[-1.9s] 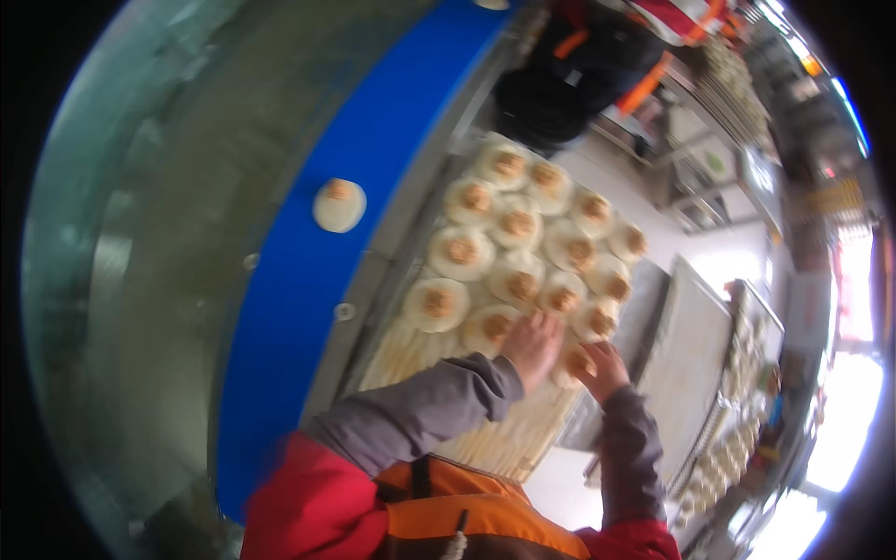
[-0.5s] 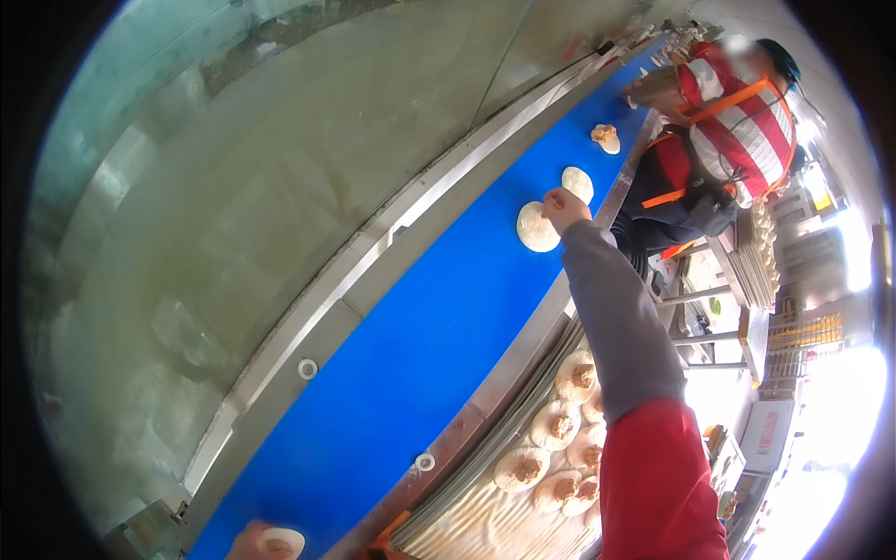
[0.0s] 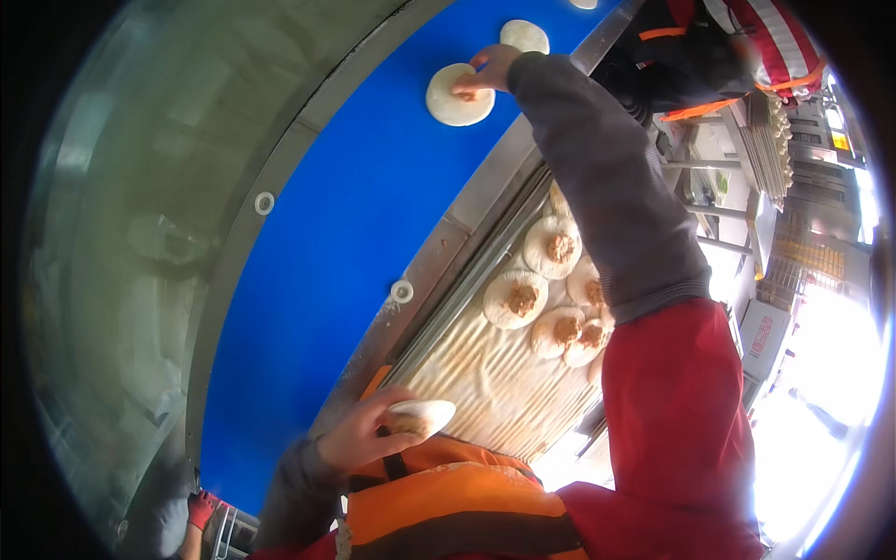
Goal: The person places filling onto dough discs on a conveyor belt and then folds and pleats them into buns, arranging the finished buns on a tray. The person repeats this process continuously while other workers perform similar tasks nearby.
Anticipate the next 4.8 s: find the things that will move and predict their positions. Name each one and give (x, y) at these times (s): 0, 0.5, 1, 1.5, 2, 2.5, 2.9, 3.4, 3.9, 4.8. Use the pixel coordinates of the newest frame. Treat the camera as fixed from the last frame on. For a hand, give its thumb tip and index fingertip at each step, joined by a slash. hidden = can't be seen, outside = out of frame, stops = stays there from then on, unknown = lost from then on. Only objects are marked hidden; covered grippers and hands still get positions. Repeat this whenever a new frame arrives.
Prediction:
dough disc with filling: (420, 419) (477, 348) stops
dough disc with filling: (461, 94) (559, 298) (518, 372) stops
round dough disc: (524, 39) (524, 39) (524, 39) (395, 191) (283, 392) (271, 461) (561, 404) (551, 383) stops
dough disc with filling: (584, 3) (584, 3) (584, 3) (412, 156) (343, 261) (478, 454) (572, 403) stops
dough disc with filling: hidden hidden outside outside outside outside outside outside (377, 228) (302, 475)
dough disc with filling: hidden hidden outside outside outside outside outside outside (462, 86) (343, 328)
left hand: (413, 440)/(415, 405) (481, 356)/(482, 323) (411, 274)/(399, 241) (392, 177)/(395, 156) (282, 395)/(270, 374) (275, 454)/(261, 428) (558, 412)/(562, 390) (518, 271)/(516, 234) (371, 228)/(376, 200) (285, 409)/(270, 391)
right hand: (450, 92)/(470, 60) (575, 306)/(560, 262) (538, 359)/(555, 331) (430, 149)/(409, 131) (342, 243)/(344, 204) (465, 445)/(452, 406) (564, 407)/(567, 384) (598, 368)/(605, 347) (510, 90)/(501, 62) (359, 336)/(344, 290)

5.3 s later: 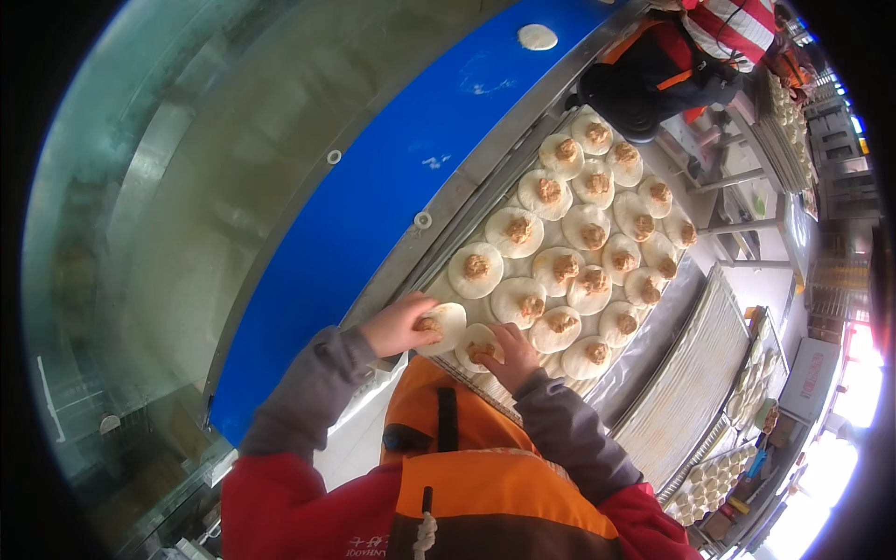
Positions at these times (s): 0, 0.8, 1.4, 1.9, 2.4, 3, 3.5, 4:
plain dough disc: (538, 38) (469, 85) (433, 150) (631, 404) (733, 396) hidden hidden hidden
dough disc with filling: hidden outside outside outside outside outside (479, 111) (432, 155)
left hand: (435, 337)/(437, 306) (465, 114)/(447, 94) (406, 163)/(403, 149) (564, 379)/(579, 359) (504, 323)/(497, 312) (441, 252)/(446, 242) (462, 123)/(458, 97) (436, 174)/(443, 156)
right hand: (479, 360)/(485, 328) (487, 340)/(485, 320) (484, 353)/(485, 330) (575, 386)/(574, 374) (733, 398)/(734, 394) (724, 353)/(721, 343) (612, 184)/(604, 175) (530, 72)/(538, 67)

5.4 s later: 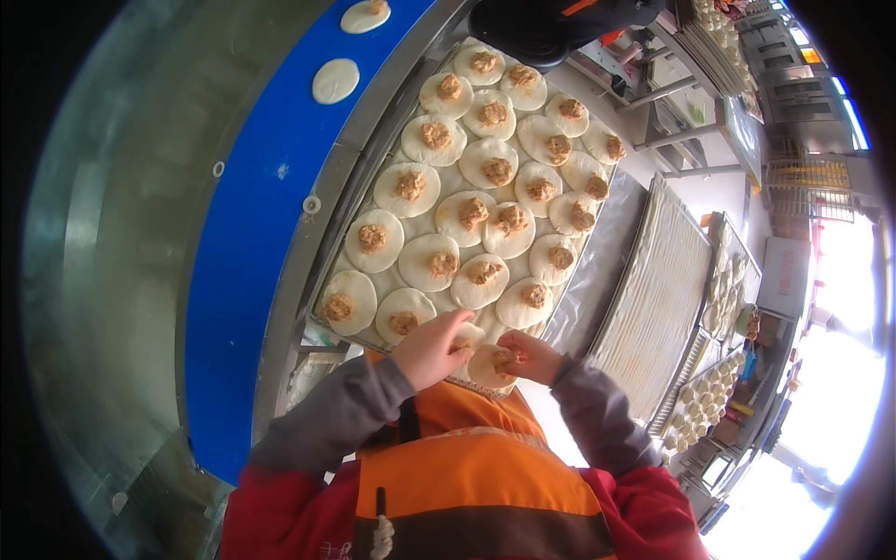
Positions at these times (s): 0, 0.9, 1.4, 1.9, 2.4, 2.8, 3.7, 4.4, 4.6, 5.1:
dough disc with filling: (465, 340) (454, 324) stops
plain dough disc: (335, 81) (269, 236) (231, 328) (218, 328) (389, 340) (357, 306) (370, 344) (366, 348) (361, 364) (484, 409)
dough disc with filling: (365, 15) (280, 139) (242, 227) (308, 305) (553, 377) (505, 389) (458, 360) stops
left hand: (467, 349)/(470, 327) (272, 238)/(257, 231) (241, 337)/(231, 325) (198, 331)/(208, 313) (357, 326)/(370, 296) (332, 297)/(345, 268) (347, 332)/(357, 312) (339, 336)/(350, 310) (332, 355)/(342, 331) (450, 402)/(449, 374)
right hand: (500, 373)/(497, 349) (315, 136)/(295, 128) (253, 236)/(266, 215) (322, 338)/(315, 288) (543, 386)/(545, 361) (495, 397)/(495, 366) (456, 382)/(459, 355) (537, 343)/(535, 323) (559, 304)/(558, 280) (581, 256)/(588, 235)

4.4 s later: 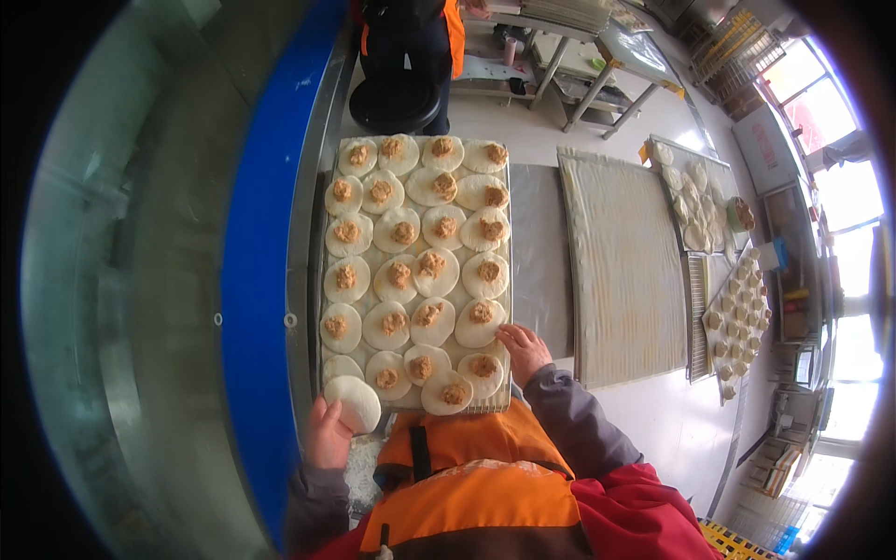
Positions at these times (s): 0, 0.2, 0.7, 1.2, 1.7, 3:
plain dough disc: (351, 405) (350, 417) (437, 420) (566, 364) (675, 296) hidden
left hand: (334, 404)/(339, 384) (334, 420)/(338, 401) (430, 425)/(425, 404) (569, 375)/(563, 345) (492, 411)/(491, 399) (297, 374)/(300, 373)
right hand: (515, 351)/(504, 335) (519, 309)/(505, 290) (523, 258)/(518, 238) (567, 361)/(557, 355) (684, 294)/(681, 287) (507, 368)/(504, 369)

